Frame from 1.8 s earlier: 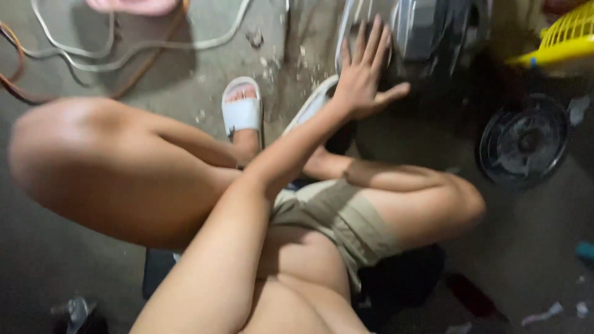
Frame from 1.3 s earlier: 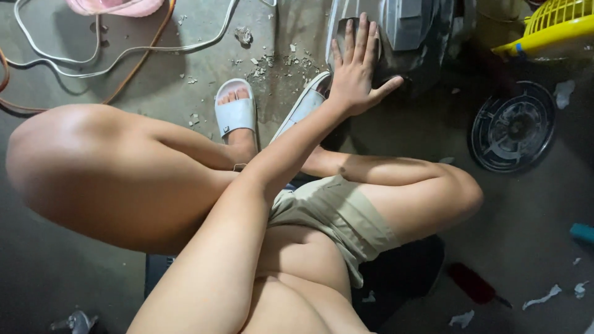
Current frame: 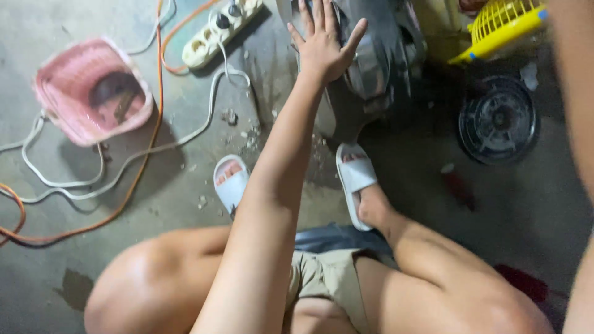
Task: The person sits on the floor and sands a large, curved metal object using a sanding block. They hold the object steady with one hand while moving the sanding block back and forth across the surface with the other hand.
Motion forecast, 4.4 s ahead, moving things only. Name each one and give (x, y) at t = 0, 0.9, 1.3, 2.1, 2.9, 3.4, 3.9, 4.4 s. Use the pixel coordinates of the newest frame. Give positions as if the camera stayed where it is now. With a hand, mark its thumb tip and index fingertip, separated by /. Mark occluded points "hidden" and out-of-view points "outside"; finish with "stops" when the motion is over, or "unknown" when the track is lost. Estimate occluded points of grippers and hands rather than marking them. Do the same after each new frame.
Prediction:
dark sandpaper piece: (314, 11) (313, 7) (313, 71) (327, 99) (324, 98) (327, 98) (320, 51) (328, 89)
left hand: (363, 27)/outside (349, 31)/outside (351, 99)/(318, 61) (372, 122)/(335, 88) (374, 123)/(335, 87) (379, 126)/(343, 88) (373, 80)/(330, 40) (380, 121)/(340, 79)

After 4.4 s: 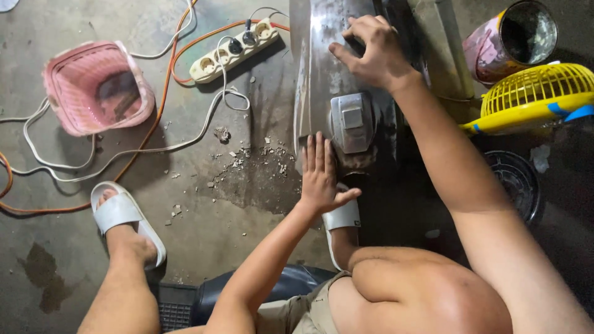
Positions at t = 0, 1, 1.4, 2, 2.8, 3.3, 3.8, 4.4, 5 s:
dark sandpaper piece: (314, 148) (311, 100) (316, 136) (309, 91) (310, 91) (310, 110) (310, 116) (311, 138) (308, 118)
left hand: (362, 187)/(327, 141) (356, 130)/(321, 91) (362, 171)/(326, 127) (349, 120)/(320, 81) (349, 124)/(321, 84) (356, 139)/(323, 97) (361, 153)/(323, 109) (359, 173)/(324, 127) (355, 155)/(321, 110)
right hand: (333, 49)/(346, 36) (339, 39)/(347, 37) (337, 32)/(348, 33) (330, 40)/(344, 39) (332, 47)/(344, 36) (327, 37)/(343, 32) (335, 32)/(344, 16) (327, 38)/(342, 31) (331, 46)/(346, 36)

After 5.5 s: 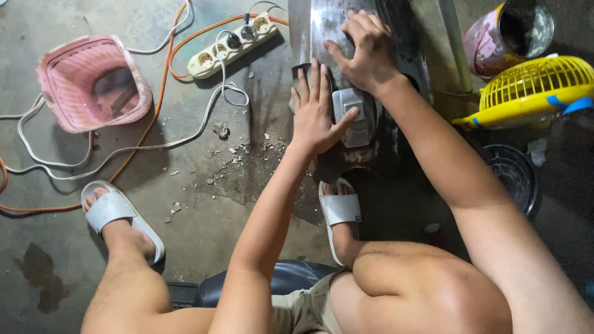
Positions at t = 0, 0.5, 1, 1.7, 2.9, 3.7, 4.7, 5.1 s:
dark sandpaper piece: (308, 78) (308, 101) (305, 133) (305, 133) (313, 139) (307, 125) (301, 98) (305, 126)
left hand: (356, 113)/(322, 70) (357, 138)/(324, 92) (351, 171)/(319, 124) (351, 171)/(319, 125) (355, 188)/(327, 138) (363, 172)/(326, 117) (352, 134)/(322, 89) (355, 167)/(325, 116)

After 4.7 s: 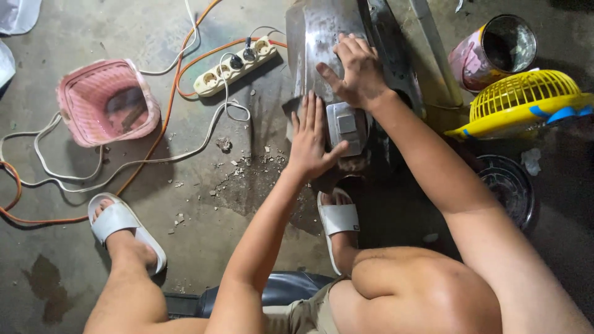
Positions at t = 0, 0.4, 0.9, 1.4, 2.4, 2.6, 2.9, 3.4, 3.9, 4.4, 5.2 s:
dark sandpaper piece: (299, 110) (304, 138) (298, 147) (299, 101) (299, 147) (303, 132) (302, 103) (300, 99) (301, 112) stops
left hand: (349, 145)/(319, 102) (352, 177)/(322, 128) (346, 191)/(318, 141) (350, 137)/(320, 93) (345, 188)/(317, 141) (354, 171)/(322, 123) (352, 140)/(321, 95) (351, 131)/(320, 90) (349, 151)/(321, 105) (351, 142)/(320, 99) (351, 150)/(322, 104)

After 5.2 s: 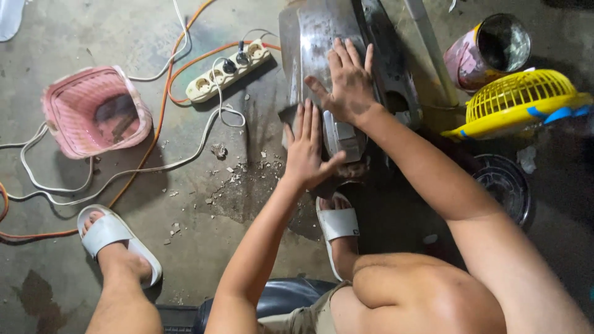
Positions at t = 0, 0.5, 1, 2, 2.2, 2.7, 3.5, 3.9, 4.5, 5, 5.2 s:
dark sandpaper piece: (295, 117) (297, 120) (295, 151) (294, 103) (293, 125) (294, 111) (291, 105) (292, 144) (295, 158) (298, 157) (294, 147)
left hand: (347, 156)/(315, 110) (348, 154)/(317, 111) (345, 192)/(316, 146) (347, 137)/(315, 96) (343, 165)/(312, 119) (346, 144)/(314, 104) (344, 138)/(312, 98) (341, 184)/(309, 136) (348, 195)/(312, 148) (353, 189)/(314, 148) (350, 173)/(309, 135)

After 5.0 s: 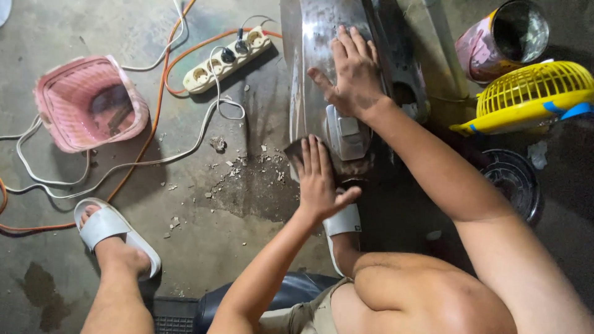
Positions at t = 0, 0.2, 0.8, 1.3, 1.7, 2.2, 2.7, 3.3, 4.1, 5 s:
dark sandpaper piece: (302, 152) (298, 141) (296, 120) (302, 163) (297, 124) (300, 131) (302, 144) (302, 165) (305, 154) (300, 108)
left hand: (359, 185)/(318, 143) (355, 169)/(314, 129) (351, 152)/(314, 112) (358, 198)/(319, 155) (354, 156)/(314, 116) (355, 164)/(317, 123) (357, 178)/(319, 134) (358, 201)/(320, 161) (361, 189)/(324, 146) (354, 148)/(319, 101)

